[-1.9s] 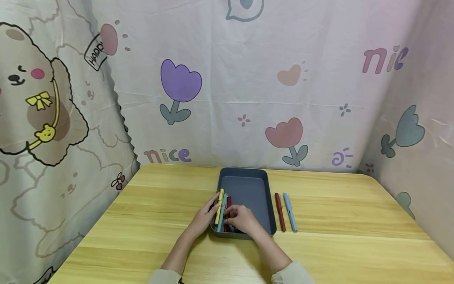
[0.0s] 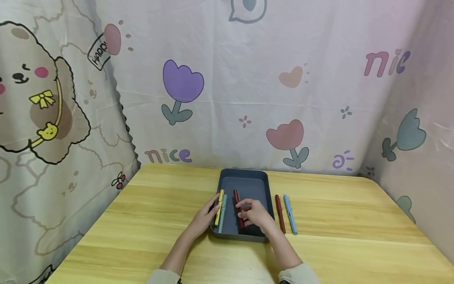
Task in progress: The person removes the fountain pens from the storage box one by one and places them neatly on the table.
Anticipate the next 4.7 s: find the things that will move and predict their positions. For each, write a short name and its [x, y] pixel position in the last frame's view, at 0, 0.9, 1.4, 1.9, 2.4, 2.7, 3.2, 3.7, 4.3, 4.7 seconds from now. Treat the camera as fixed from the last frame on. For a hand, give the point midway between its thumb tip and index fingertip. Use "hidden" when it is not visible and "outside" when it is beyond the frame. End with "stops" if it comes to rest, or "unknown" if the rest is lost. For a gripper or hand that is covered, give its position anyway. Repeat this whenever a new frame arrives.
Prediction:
dark red fountain pen: [239, 209] [262, 204] [276, 206] [287, 209] [297, 212] [301, 212] stops
right hand: [233, 213] [257, 208] [270, 209] [284, 213] [294, 216] [298, 215] stops

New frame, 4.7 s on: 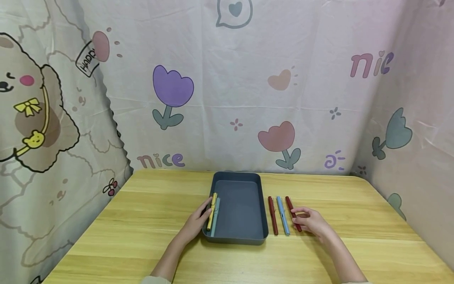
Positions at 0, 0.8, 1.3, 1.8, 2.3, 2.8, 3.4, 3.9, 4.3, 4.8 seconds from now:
right hand: [290, 218] [289, 219] [289, 220] [289, 221] [289, 221] [289, 222] [289, 222] [289, 219] [280, 215] [244, 213]

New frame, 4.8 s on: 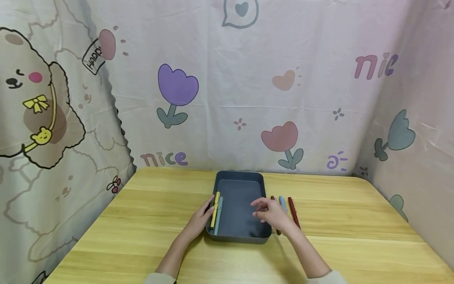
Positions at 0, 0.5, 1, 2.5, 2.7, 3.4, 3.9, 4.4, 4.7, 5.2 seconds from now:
pale green fountain pen: [219, 216] [219, 216] [219, 216] [221, 214] [222, 214] [225, 214] [228, 212] [234, 212] [239, 211] [248, 210]
right hand: [248, 212] [221, 215] [211, 220] [213, 225] [214, 223] [219, 219] [222, 218] [228, 217] [233, 216] [242, 214]

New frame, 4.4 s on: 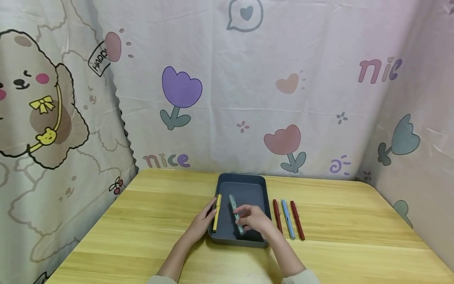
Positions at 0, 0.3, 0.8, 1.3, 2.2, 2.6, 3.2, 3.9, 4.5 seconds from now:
pale green fountain pen: [236, 215] [241, 214] [251, 213] [259, 212] [277, 212] [283, 213] [292, 213] [302, 214] [307, 215]
right hand: [230, 220] [235, 219] [245, 217] [253, 216] [273, 217] [279, 218] [288, 219] [298, 220] [303, 221]

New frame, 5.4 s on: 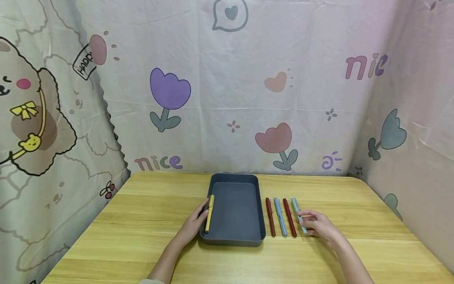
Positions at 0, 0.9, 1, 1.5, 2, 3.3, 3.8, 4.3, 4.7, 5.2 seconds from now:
right hand: [296, 220] [298, 220] [298, 220] [298, 221] [298, 222] [298, 223] [298, 224] [298, 220] [285, 217] [252, 211]

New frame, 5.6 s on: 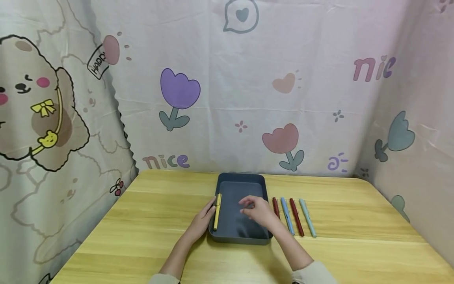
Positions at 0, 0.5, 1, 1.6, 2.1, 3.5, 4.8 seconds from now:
yellow fountain pen: [217, 212] [217, 212] [217, 212] [218, 211] [224, 211] [237, 208] [284, 205]
right hand: [235, 210] [217, 214] [210, 219] [211, 220] [215, 223] [232, 215] [281, 212]

